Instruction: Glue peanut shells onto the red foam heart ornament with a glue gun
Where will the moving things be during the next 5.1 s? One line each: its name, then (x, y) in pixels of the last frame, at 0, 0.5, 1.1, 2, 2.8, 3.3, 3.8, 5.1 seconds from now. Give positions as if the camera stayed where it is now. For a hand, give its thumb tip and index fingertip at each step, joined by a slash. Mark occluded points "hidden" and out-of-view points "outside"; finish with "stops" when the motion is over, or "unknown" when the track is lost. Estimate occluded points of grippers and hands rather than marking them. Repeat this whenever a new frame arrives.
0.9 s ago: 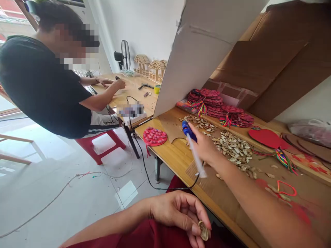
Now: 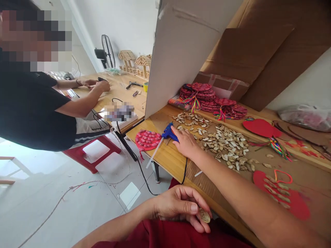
orange-handled scissors: outside outside outside outside outside outside (299, 228) (281, 234)
peanut shell half: (204, 216) (221, 221) (242, 210) (274, 213) (315, 235) (301, 236) (274, 215) (263, 209)
left hand: (196, 209)/(206, 210) (217, 222)/(220, 212) (243, 215)/(238, 198) (272, 213)/(271, 207) outside/(297, 223) outside/(291, 232) (280, 219)/(264, 204) (260, 207)/(257, 203)
right hand: (174, 141)/(172, 127) (176, 145)/(175, 129) outside outside outside/(306, 242) (294, 238)/(287, 230) (290, 237)/(293, 244) (272, 231)/(286, 239)

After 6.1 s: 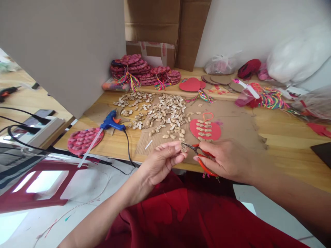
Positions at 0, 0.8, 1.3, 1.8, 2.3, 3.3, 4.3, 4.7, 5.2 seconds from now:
orange-handled scissors: (202, 154) (203, 156) (197, 153) (186, 145) (190, 143) (199, 154) (197, 152) (194, 148) (189, 150)
peanut shell half: (184, 148) (186, 156) (181, 154) (174, 147) (181, 147) (181, 153) (178, 153) (176, 152) (175, 148)
left hand: (180, 148)/(182, 145) (183, 155)/(183, 150) (181, 153)/(181, 152) (176, 147)/(176, 143) (182, 145)/(179, 142) (181, 154)/(181, 149) (177, 154)/(178, 151) (174, 155)/(177, 151) (175, 151)/(176, 145)
right hand: (197, 157)/(208, 157) (201, 159)/(211, 157) (196, 155)/(207, 154) (178, 150)/(191, 152) (178, 146)/(185, 147) (197, 157)/(205, 154) (195, 155)/(207, 152) (194, 151)/(206, 150) (189, 154)/(199, 152)

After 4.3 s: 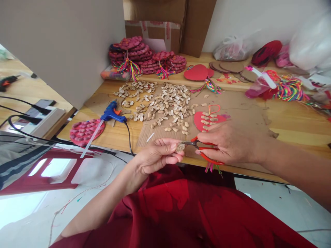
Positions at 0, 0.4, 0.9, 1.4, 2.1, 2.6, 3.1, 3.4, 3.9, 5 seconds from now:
orange-handled scissors: (202, 147) (198, 144) (193, 146) (195, 146) (195, 145) (195, 142) (239, 126) (268, 128) (264, 133) (264, 133)
peanut shell half: (180, 147) (179, 146) (178, 142) (180, 142) (181, 141) (180, 141) (174, 139) (178, 143) (176, 139) hidden
left hand: (180, 148)/(180, 145) (177, 149)/(179, 146) (177, 145)/(178, 139) (179, 143)/(180, 139) (181, 142)/(179, 138) (179, 142)/(177, 138) (174, 143)/(175, 135) (180, 145)/(177, 136) (179, 145)/(176, 136) (149, 136)/(150, 131)
right hand: (199, 150)/(212, 147) (197, 146)/(211, 145) (192, 149)/(203, 147) (193, 149)/(205, 149) (194, 147)/(205, 149) (193, 145)/(205, 148) (233, 130)/(243, 132) (264, 128)/(274, 133) (213, 191)/(202, 176) (175, 175)/(174, 179)

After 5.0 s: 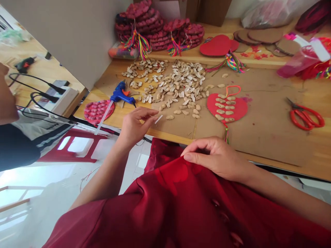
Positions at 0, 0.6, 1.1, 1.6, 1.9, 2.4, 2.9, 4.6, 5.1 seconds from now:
blue hot glue gun: (121, 94) (121, 94) (121, 94) (121, 94) (121, 94) (121, 94) (119, 93) hidden outside
peanut shell half: hidden hidden hidden hidden hidden hidden hidden (197, 142) (201, 107)
left hand: (158, 117)/(158, 113) (160, 127)/(161, 125) (162, 120)/(166, 118) (168, 116)/(173, 119) (172, 117)/(175, 116) (176, 120)/(176, 120) unknown
right hand: (183, 156)/(182, 160) (184, 149)/(185, 155) (189, 150)/(181, 145) (188, 150)/(183, 149) (191, 148)/(185, 145) (160, 110)/(159, 113) (123, 102)/(127, 99) outside unknown

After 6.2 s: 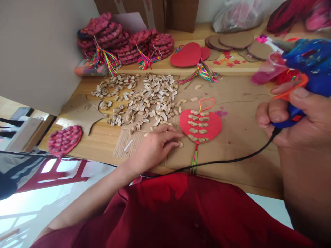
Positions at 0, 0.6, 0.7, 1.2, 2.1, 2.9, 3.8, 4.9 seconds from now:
blue hot glue gun: (313, 72) (305, 86) (303, 87) (290, 104) (296, 96) (291, 95) (291, 95) (316, 89)
peanut shell half: hidden hidden hidden hidden hidden hidden (168, 133) (173, 125)
left hand: (177, 140)/(183, 137) (166, 144)/(165, 143) (166, 145)/(168, 143) (174, 146)/(178, 141) (169, 125)/(171, 122) (165, 123)/(171, 122) (167, 129)/(171, 130) (174, 127)/(174, 123)
right hand: (288, 86)/(277, 92) (263, 101)/(257, 102) (261, 102)/(254, 103) (248, 107)/(235, 109) (253, 107)/(243, 108) (254, 107)/(245, 108) (255, 107)/(242, 108) (257, 106)/(246, 109)

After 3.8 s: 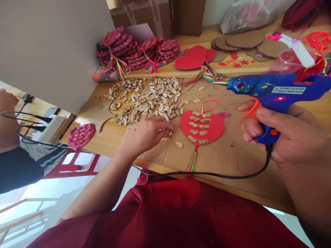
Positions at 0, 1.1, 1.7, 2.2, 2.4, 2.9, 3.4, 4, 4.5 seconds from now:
blue hot glue gun: (275, 94) (278, 93) (272, 99) (273, 98) (274, 98) (272, 99) (275, 99) (289, 95) (258, 103)
peanut shell half: (169, 133) (174, 126) (186, 111) (188, 112) (188, 112) (189, 112) (197, 102) (201, 105) (214, 118)
left hand: (168, 129)/(172, 131) (175, 128)/(175, 124) (186, 113)/(187, 111) (189, 112)/(189, 113) (184, 107)/(189, 107) (189, 113)/(192, 107) (197, 105)/(197, 100) (199, 105)/(202, 99) (217, 118)/(215, 115)
right hand: (253, 107)/(241, 109) (255, 107)/(244, 109) (244, 110)/(240, 110) (245, 110)/(241, 110) (245, 110)/(241, 110) (245, 110)/(240, 110) (252, 109)/(243, 111) (262, 107)/(250, 109) (239, 115)/(226, 117)

